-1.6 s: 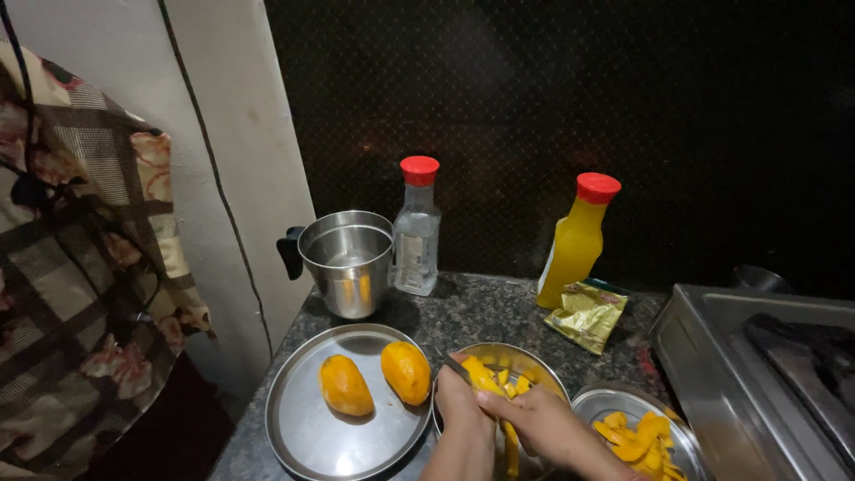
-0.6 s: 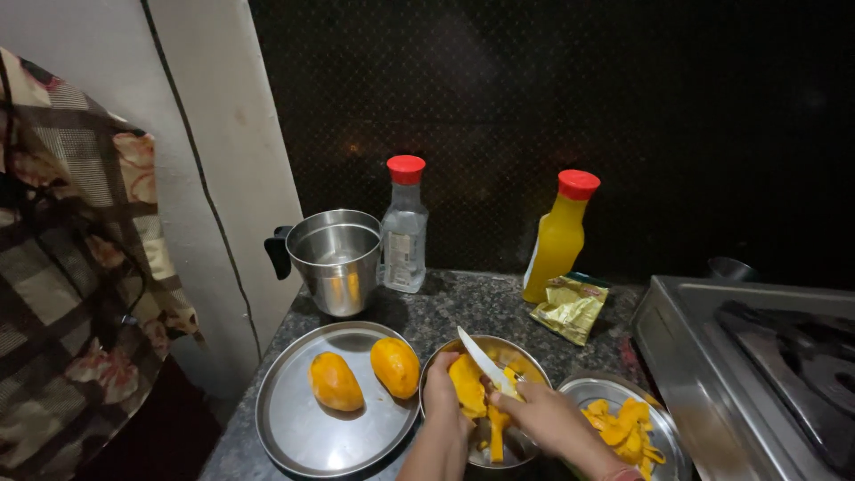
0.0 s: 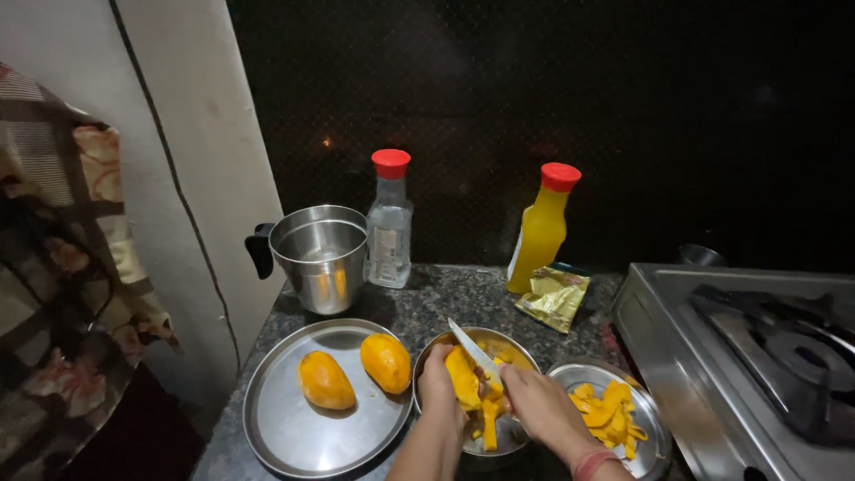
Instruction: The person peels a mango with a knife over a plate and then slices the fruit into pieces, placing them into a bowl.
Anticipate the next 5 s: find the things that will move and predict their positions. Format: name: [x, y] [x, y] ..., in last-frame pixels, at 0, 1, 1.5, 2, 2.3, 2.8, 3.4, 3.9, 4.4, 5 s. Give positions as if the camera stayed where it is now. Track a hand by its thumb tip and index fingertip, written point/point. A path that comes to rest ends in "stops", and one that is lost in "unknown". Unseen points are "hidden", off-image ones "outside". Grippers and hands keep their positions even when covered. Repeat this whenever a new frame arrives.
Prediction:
green-handled knife: [488, 366] [475, 364] [480, 364] [483, 358] [487, 366] [493, 350] [464, 370] [453, 367] [467, 363] [472, 357]
left hand: [448, 344]/[469, 347] [448, 350]/[464, 349] [453, 347]/[473, 349] [456, 345]/[469, 348] [444, 357]/[467, 358] [452, 364]/[471, 364] [437, 341]/[478, 351] [443, 348]/[479, 350] [439, 352]/[477, 349] [447, 346]/[475, 342]
right hand: [504, 383]/[510, 388] [479, 374]/[510, 414] [499, 384]/[489, 368] [497, 365]/[515, 408] [478, 377]/[501, 403] [503, 374]/[497, 384] [490, 403]/[482, 362] [493, 413]/[472, 367] [493, 402]/[479, 363] [494, 398]/[480, 354]

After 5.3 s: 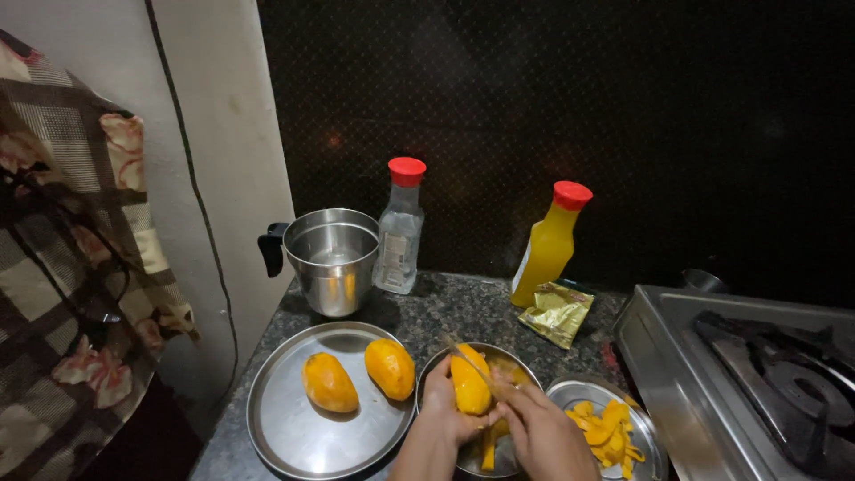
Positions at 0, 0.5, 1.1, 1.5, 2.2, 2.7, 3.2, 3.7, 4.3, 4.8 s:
green-handled knife: [484, 377] [486, 372] [491, 375] [499, 376] [508, 380] [483, 387] [486, 388] [487, 391] [494, 387] [498, 389]
left hand: [450, 356]/[483, 358] [458, 358]/[486, 359] [454, 354]/[488, 359] [453, 353]/[497, 359] [450, 353]/[482, 358] [436, 358]/[465, 351] [440, 359]/[464, 348] [440, 353]/[474, 347] [440, 354]/[471, 350] [436, 356]/[463, 350]
right hand: [505, 413]/[501, 390] [508, 417]/[499, 376] [508, 412]/[504, 381] [513, 407]/[512, 380] [518, 407]/[522, 380] [494, 434]/[493, 385] [496, 435]/[492, 386] [499, 435]/[496, 390] [504, 435]/[502, 390] [506, 432]/[506, 382]

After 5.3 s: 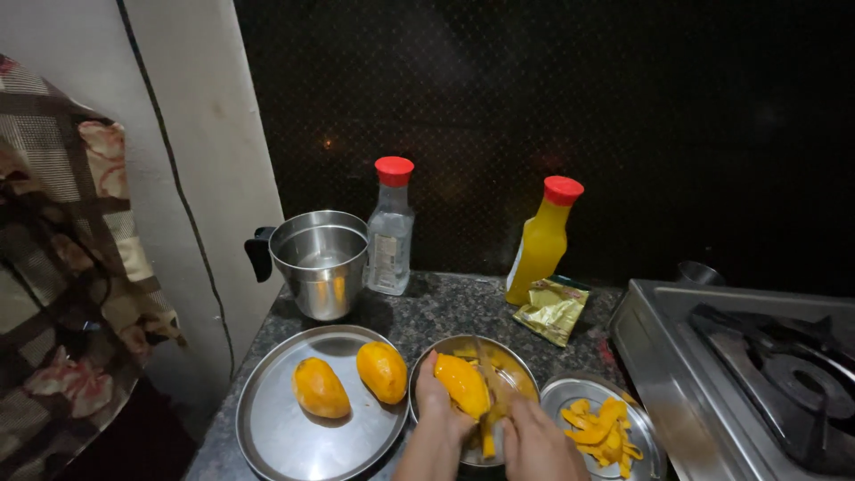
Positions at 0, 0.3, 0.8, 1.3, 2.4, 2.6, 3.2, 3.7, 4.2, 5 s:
peeled mango: [462, 383] [459, 376] [464, 376] [472, 384] [477, 390] [478, 389] [476, 392] [472, 388] [468, 391] [474, 397]
green-handled knife: [492, 378] [463, 391] [468, 394] [475, 403] hidden hidden [489, 403] [507, 397] [506, 398] [499, 392]
left hand: [432, 354]/[466, 352] [422, 350]/[458, 348] [446, 340]/[472, 347] [469, 353]/[468, 355] [473, 362]/[477, 362] [475, 361]/[482, 361] [474, 363]/[480, 362] [460, 358]/[479, 356] [438, 354]/[471, 353] [475, 369]/[486, 367]
right hand: [505, 430]/[500, 386] [496, 454]/[475, 398] [498, 441]/[475, 390] [501, 442]/[485, 388] [506, 438]/[487, 390] [509, 444]/[491, 392] [509, 447]/[497, 396] [512, 427]/[506, 396] [515, 421]/[507, 383] [514, 439]/[496, 388]

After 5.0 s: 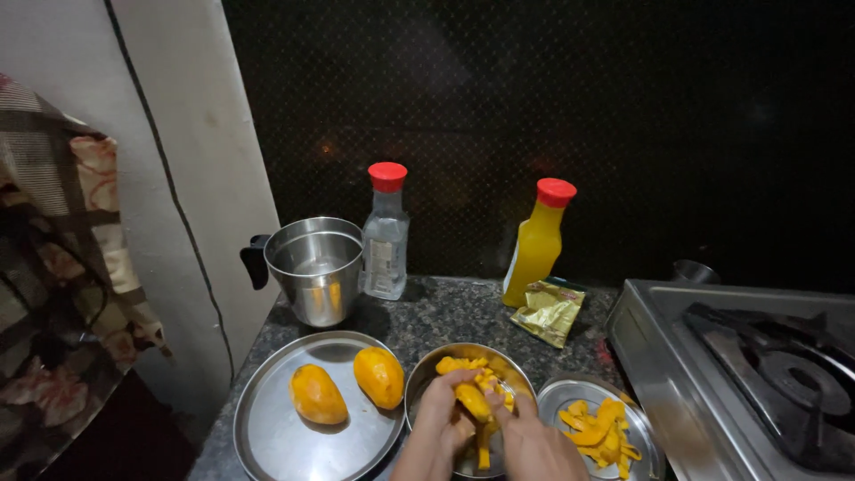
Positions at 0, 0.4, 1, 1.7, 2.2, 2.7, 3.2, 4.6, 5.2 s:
green-handled knife: [496, 393] [493, 390] [518, 405] [477, 373] [477, 384] [466, 388] [450, 393] [518, 405] [512, 376]
left hand: [472, 371]/[483, 369] [435, 356]/[470, 358] [455, 372]/[477, 369] [484, 417]/[503, 419] unknown
right hand: [511, 439]/[492, 389] [501, 409]/[493, 367] [530, 404]/[505, 379] [469, 431]/[493, 369] [462, 431]/[482, 377] [461, 433]/[476, 388] [464, 419]/[465, 394] [526, 384]/[514, 413] [528, 384]/[513, 358]

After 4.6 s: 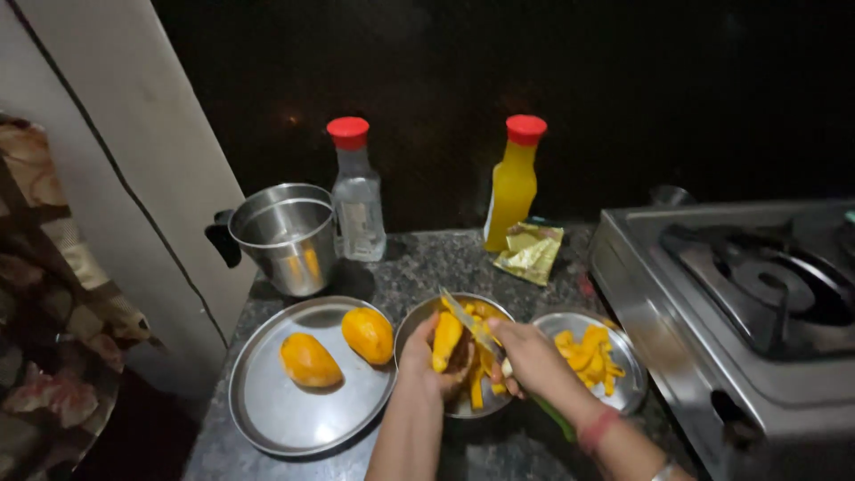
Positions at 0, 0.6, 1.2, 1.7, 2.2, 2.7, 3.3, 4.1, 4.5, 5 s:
peeled mango: [446, 339] [458, 342] [462, 345] [461, 348] [455, 357] [454, 347] [460, 349] [460, 355] [462, 353] [452, 349]
green-handled knife: [489, 343] [479, 317] [460, 306] [448, 314] [438, 336] [478, 343] [504, 352] [501, 358] [502, 357] [478, 326]
left hand: [436, 313]/[458, 317] [454, 305]/[479, 318] [460, 318]/[482, 328] [456, 319]/[477, 325] [455, 322]/[470, 324] [443, 325]/[457, 322] [461, 324]/[477, 333] [474, 364]/[435, 338] [460, 360]/[440, 337] [450, 313]/[472, 316]
right hand: [495, 323]/[486, 352] [494, 322]/[480, 300] [453, 358]/[470, 295] [444, 364]/[459, 305] [448, 359]/[444, 323] [484, 336]/[466, 325] [479, 319]/[476, 329] [494, 331]/[479, 346] [493, 331]/[489, 345] [474, 338]/[485, 341]

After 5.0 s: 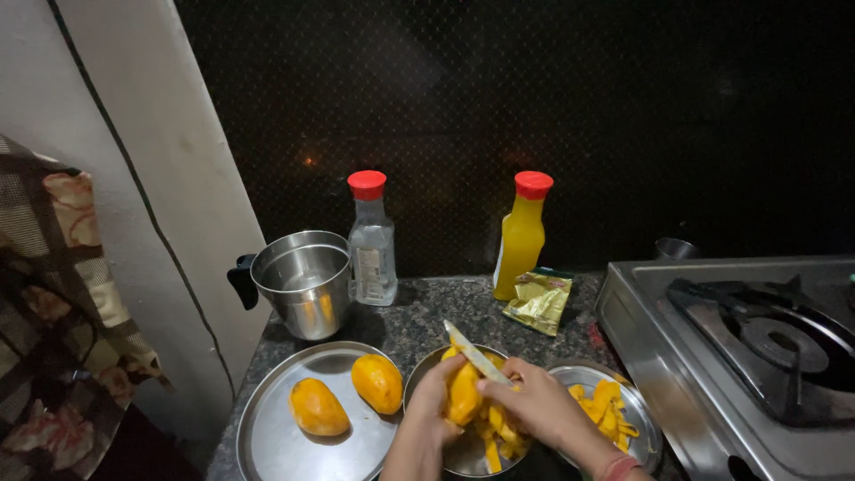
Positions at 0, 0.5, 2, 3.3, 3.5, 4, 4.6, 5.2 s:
green-handled knife: [490, 370] [487, 380] [464, 374] [476, 380] [475, 383] [474, 385] [496, 367] [502, 364]
left hand: [462, 356]/[484, 360] [460, 361]/[481, 359] [448, 370]/[465, 363] [435, 354]/[460, 359] [427, 361]/[455, 360] [428, 370]/[455, 355] [442, 365]/[469, 369] [469, 364]/[483, 372]
right hand: [486, 382]/[497, 385] [459, 420]/[492, 377] [491, 371]/[511, 409] [501, 374]/[517, 398] [500, 382]/[515, 393] [496, 390]/[510, 381] [503, 378]/[523, 369] [513, 370]/[521, 388]

